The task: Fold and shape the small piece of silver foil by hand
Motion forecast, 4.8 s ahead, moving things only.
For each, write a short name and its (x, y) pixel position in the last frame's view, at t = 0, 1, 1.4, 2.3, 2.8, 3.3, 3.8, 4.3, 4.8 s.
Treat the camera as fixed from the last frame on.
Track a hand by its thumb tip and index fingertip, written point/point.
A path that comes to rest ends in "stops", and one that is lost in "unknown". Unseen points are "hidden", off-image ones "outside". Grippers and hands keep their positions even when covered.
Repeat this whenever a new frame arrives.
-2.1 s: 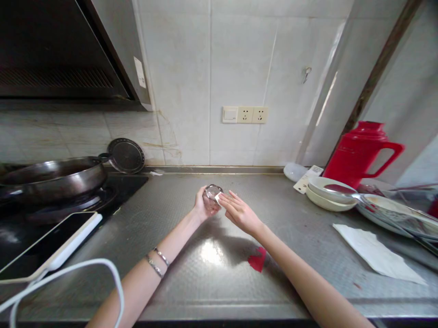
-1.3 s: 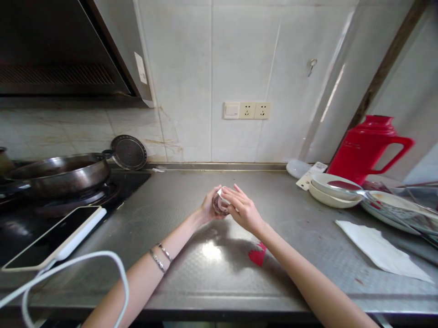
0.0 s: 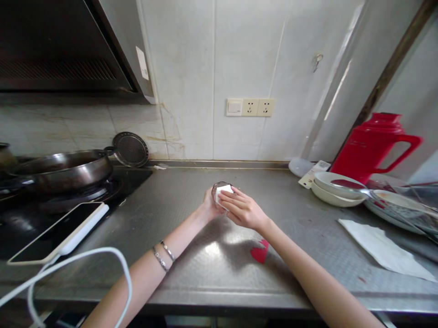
small clear faceted glass cup: hidden (217, 190) (220, 191) (228, 201) (227, 198) (226, 195) (230, 201) (226, 197) (223, 195)
small folded white tissue: (223, 191) (229, 185) (230, 182) (233, 187) (222, 193) (237, 194) (232, 187) (227, 187) (226, 192)
right hand: (227, 211)/(218, 204) (238, 199)/(228, 186) (238, 191)/(229, 181) (236, 189)/(228, 189) (230, 204)/(219, 201) (241, 185)/(234, 182) (237, 193)/(228, 188) (228, 200)/(224, 188) (234, 198)/(221, 189)

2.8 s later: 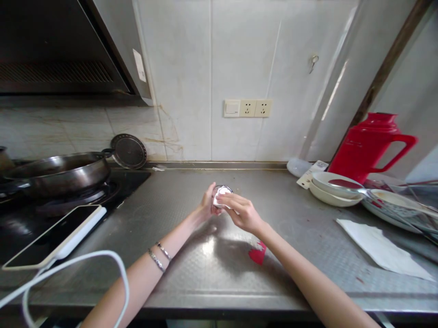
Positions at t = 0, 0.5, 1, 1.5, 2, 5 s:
small clear faceted glass cup: (224, 200) (223, 197) (228, 202) (224, 198) (221, 196) (214, 200)
small folded white tissue: (220, 194) (234, 196) (229, 188) (224, 188) (223, 194) (215, 191)
right hand: (227, 206)/(217, 202) (238, 186)/(232, 183) (234, 195)/(225, 189) (226, 202)/(222, 189) (231, 200)/(219, 190) (215, 216)/(210, 194)

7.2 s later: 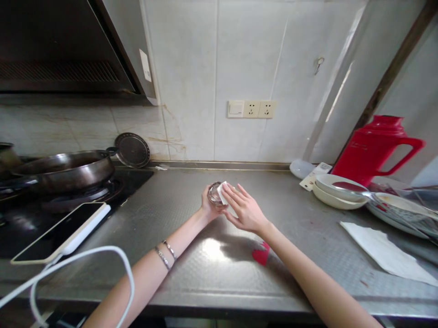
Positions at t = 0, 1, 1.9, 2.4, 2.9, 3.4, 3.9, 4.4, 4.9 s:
small clear faceted glass cup: (219, 197) (223, 202) (218, 193) (218, 192) (226, 195) (227, 200) (218, 193) (224, 195) (227, 192)
small folded white tissue: (222, 191) (221, 192) (225, 190) (219, 199) (215, 201) (230, 188) (220, 197) (232, 189) (244, 184)
right hand: (223, 214)/(218, 193) (224, 208)/(220, 190) (232, 204)/(224, 192) (226, 214)/(217, 204) (222, 216)/(212, 205) (236, 200)/(227, 189) (226, 210)/(217, 200) (238, 195)/(230, 192) (252, 182)/(247, 189)

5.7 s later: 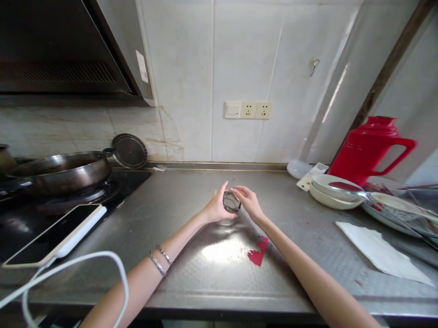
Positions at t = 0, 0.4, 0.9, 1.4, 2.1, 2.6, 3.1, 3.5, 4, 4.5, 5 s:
left hand: (237, 218)/(228, 181) (234, 213)/(226, 179) (234, 207)/(222, 178) (241, 213)/(235, 189) (238, 206)/(226, 188) (242, 212)/(236, 193) (239, 208)/(226, 185) (242, 214)/(234, 192) (237, 206)/(223, 189) (240, 212)/(232, 190) (241, 210)/(236, 190)
right hand: (234, 190)/(232, 190) (233, 189)/(226, 194) (234, 189)/(226, 192) (240, 183)/(229, 192) (237, 187)/(230, 190) (238, 190)/(231, 187) (239, 189)/(233, 190) (243, 186)/(231, 186) (237, 186)/(229, 189) (243, 183)/(233, 187) (238, 186)/(232, 190)

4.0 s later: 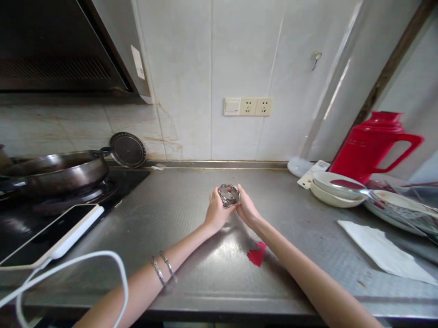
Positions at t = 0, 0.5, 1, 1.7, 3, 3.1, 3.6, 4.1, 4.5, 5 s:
left hand: (237, 205)/(222, 188) (239, 211)/(231, 188) (240, 209)/(235, 189) (240, 210)/(233, 191) (239, 208)/(224, 189) (239, 208)/(222, 186) (240, 210)/(234, 191) (237, 205)/(225, 193) (239, 207)/(233, 190) (238, 206)/(225, 186)
right hand: (236, 184)/(228, 188) (242, 181)/(232, 186) (237, 184)/(231, 188) (239, 186)/(231, 188) (236, 188)/(229, 188) (236, 189)/(228, 189) (241, 185)/(232, 189) (237, 190)/(229, 190) (245, 183)/(235, 186) (241, 184)/(232, 185)

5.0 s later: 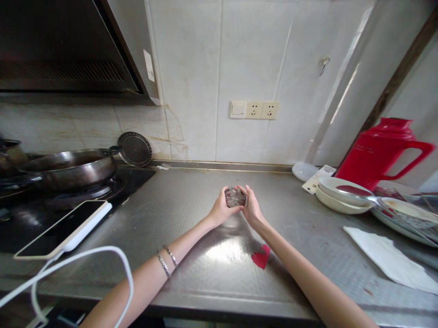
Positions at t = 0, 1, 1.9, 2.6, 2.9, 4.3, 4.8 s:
left hand: (243, 208)/(230, 188) (241, 205)/(230, 187) (245, 208)/(234, 189) (247, 215)/(242, 198) (246, 213)/(234, 192) (246, 213)/(237, 191) (245, 213)/(234, 192)

